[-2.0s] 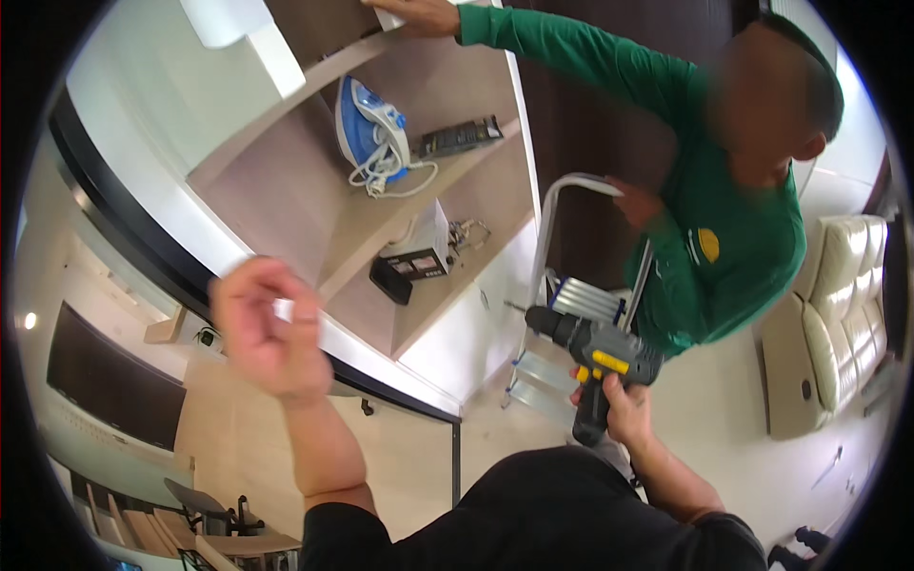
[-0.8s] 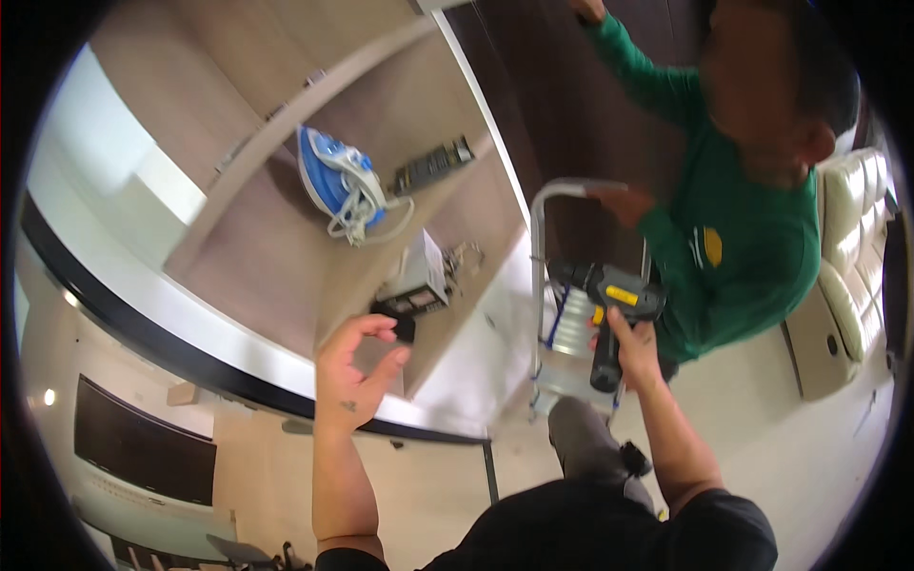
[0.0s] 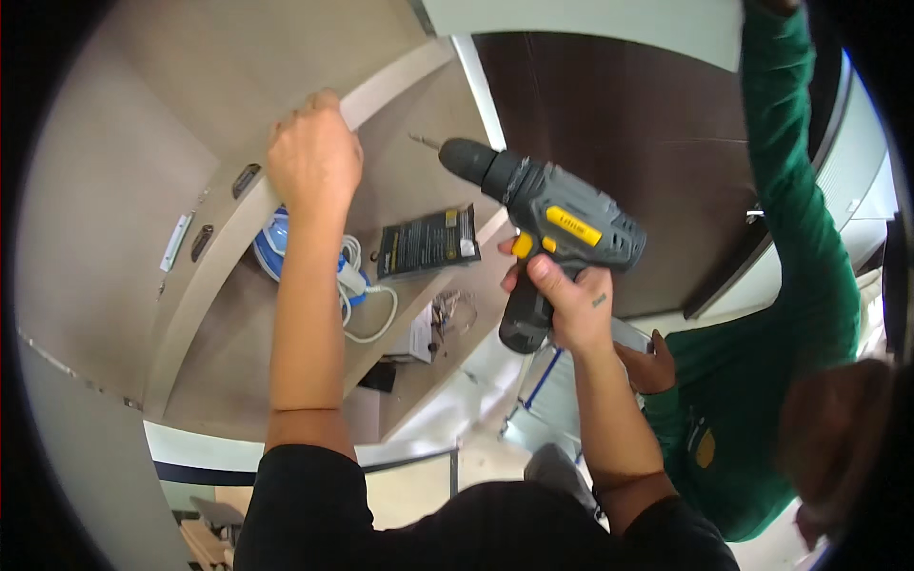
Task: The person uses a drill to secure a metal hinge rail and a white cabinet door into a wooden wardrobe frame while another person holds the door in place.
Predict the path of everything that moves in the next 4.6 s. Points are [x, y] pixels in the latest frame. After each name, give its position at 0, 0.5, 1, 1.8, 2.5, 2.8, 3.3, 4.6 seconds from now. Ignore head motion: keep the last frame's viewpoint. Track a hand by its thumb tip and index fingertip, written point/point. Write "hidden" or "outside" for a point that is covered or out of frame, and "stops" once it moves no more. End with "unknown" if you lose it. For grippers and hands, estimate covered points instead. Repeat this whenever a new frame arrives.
gray and yellow cordless drill: [560, 221] [572, 212] [552, 120] hidden hidden hidden hidden hidden
left hand: [344, 136]/[326, 110] [333, 144]/[332, 91] [359, 168]/[348, 93] [381, 165]/[349, 106] unknown
right hand: [529, 260]/[525, 229] [550, 237]/[541, 209] [509, 154]/[552, 99] unknown

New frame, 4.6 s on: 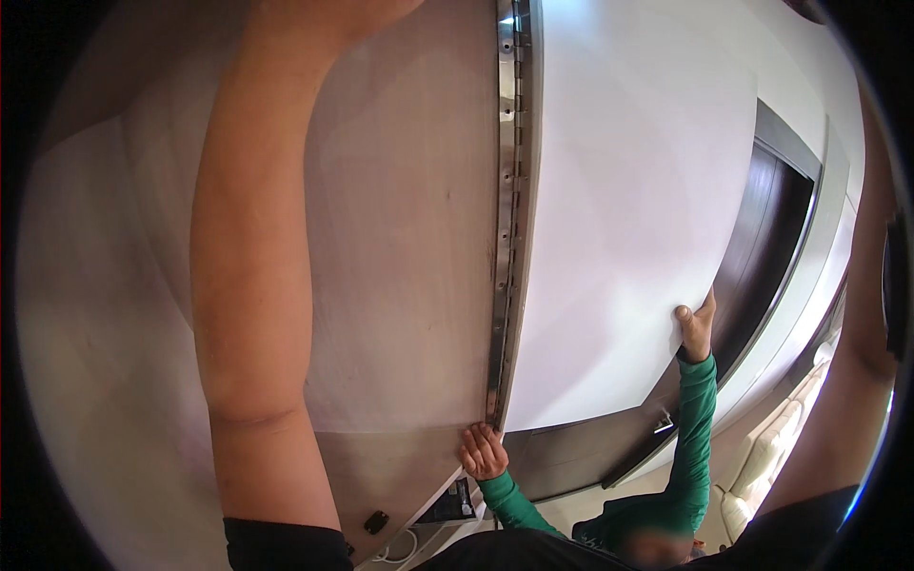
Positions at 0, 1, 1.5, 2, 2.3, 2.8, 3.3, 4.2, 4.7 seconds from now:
right hand: [676, 305]/[701, 253] [691, 65]/outside unknown

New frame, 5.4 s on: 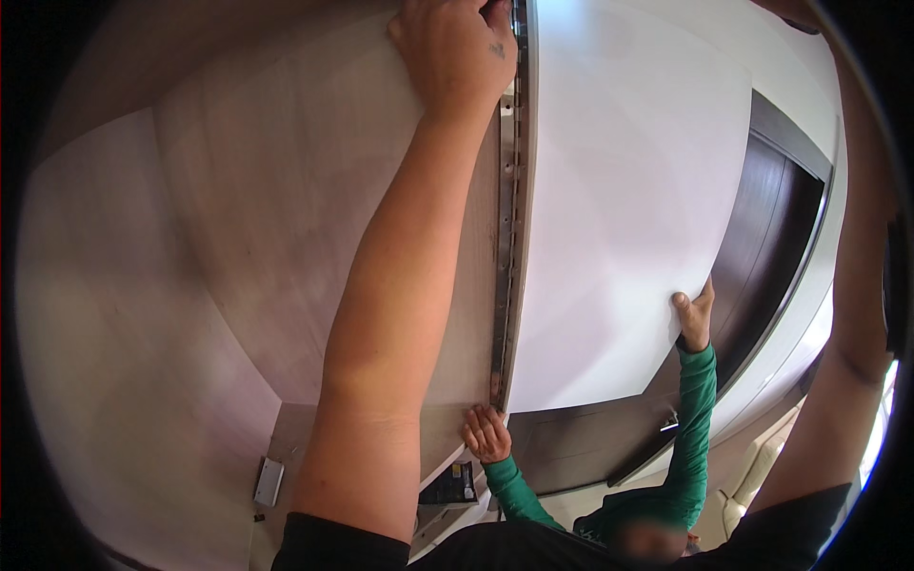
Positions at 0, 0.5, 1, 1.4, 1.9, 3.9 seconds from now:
gray and yellow cordless drill: hidden outside outside outside [590, 0] [770, 192]
right hand: outside outside outside outside [699, 7]/outside [674, 274]/[690, 240]

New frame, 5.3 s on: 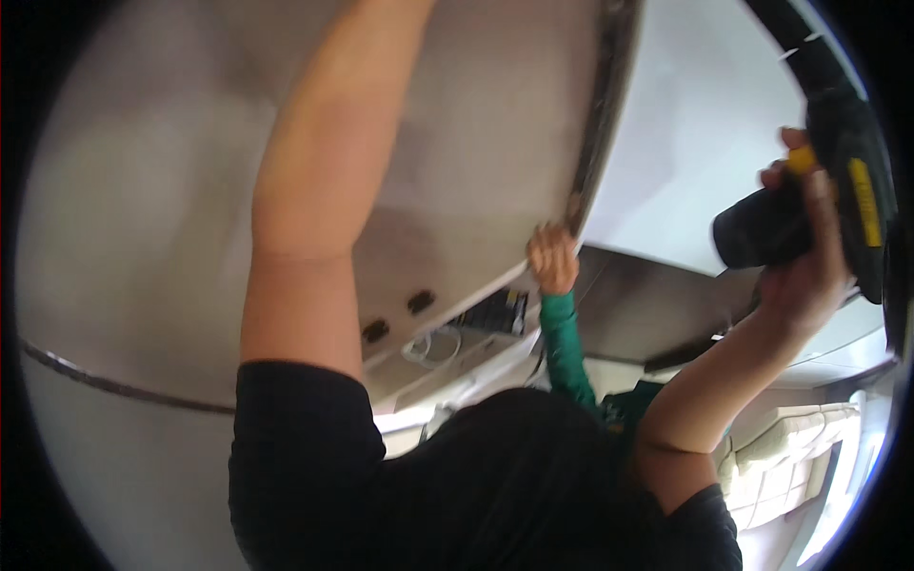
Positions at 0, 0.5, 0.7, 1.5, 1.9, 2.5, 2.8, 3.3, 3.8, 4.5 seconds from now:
gray and yellow cordless drill: [835, 186] [759, 216] [713, 251] [581, 326] [559, 323] [552, 325] [546, 325] [544, 326] [534, 327] [522, 313]
right hand: [807, 167]/[805, 123] [727, 225]/[735, 171] [671, 269]/[686, 210] [570, 351]/[596, 303] [552, 350]/[562, 296] [550, 346]/[555, 295] [549, 343]/[551, 296] [520, 343]/[554, 308] [543, 317]/[524, 313] [519, 337]/[531, 290]

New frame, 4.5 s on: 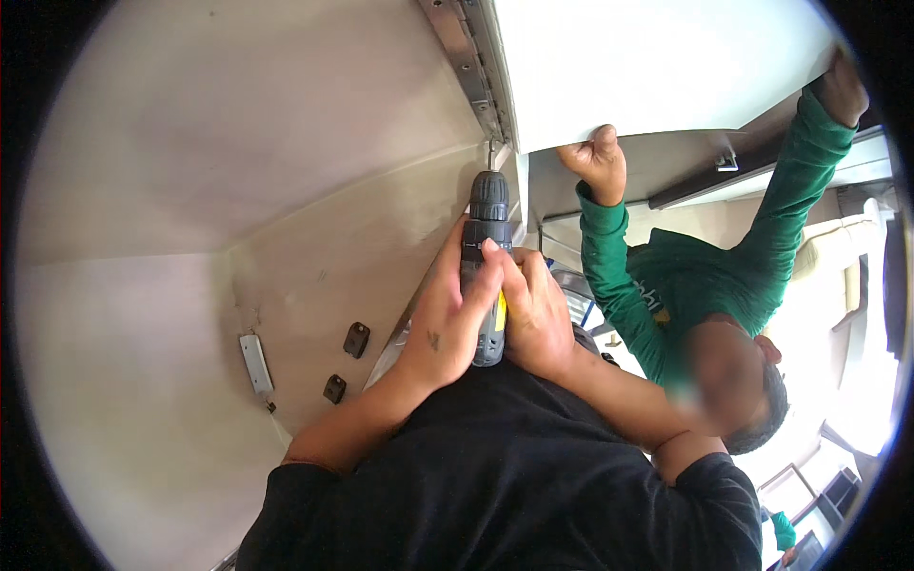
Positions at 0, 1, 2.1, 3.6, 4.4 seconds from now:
left hand: [505, 274]/[479, 222] [521, 330]/[466, 227] [524, 330]/[468, 227] [524, 334]/[467, 226] [527, 340]/[467, 229]
right hand: [499, 298]/[485, 244] [527, 314]/[531, 264] [528, 311]/[532, 268] stops

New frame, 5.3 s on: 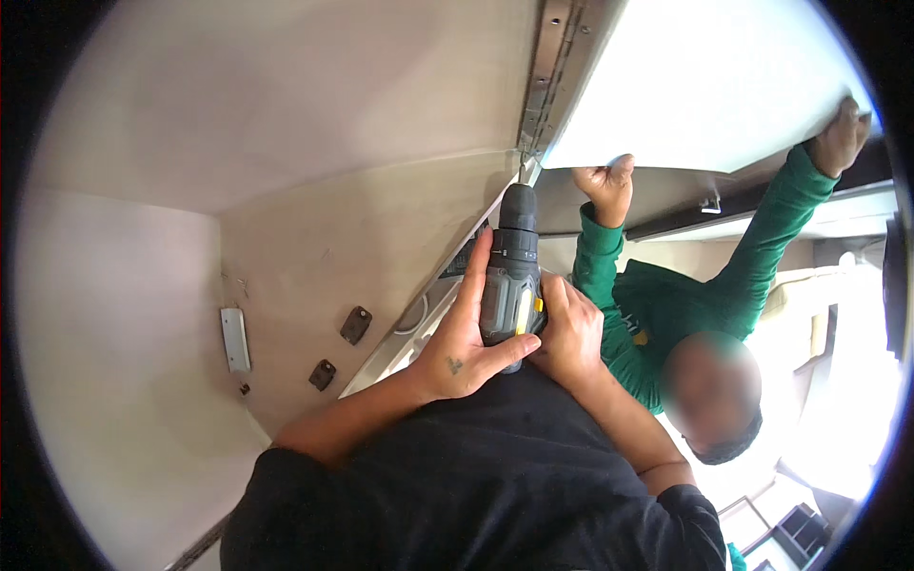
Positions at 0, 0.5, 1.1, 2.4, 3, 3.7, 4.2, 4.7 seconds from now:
left hand: [534, 341]/[485, 230] [539, 344]/[493, 229] [523, 334]/[484, 229] [501, 148]/[509, 157] [508, 144]/[518, 156] stops
right hand: [521, 318]/[540, 286] [524, 319]/[543, 282] [512, 322]/[531, 274] [520, 316]/[531, 278] [523, 316]/[527, 278] [525, 316]/[524, 281] [531, 311]/[529, 280] [537, 304]/[540, 277]

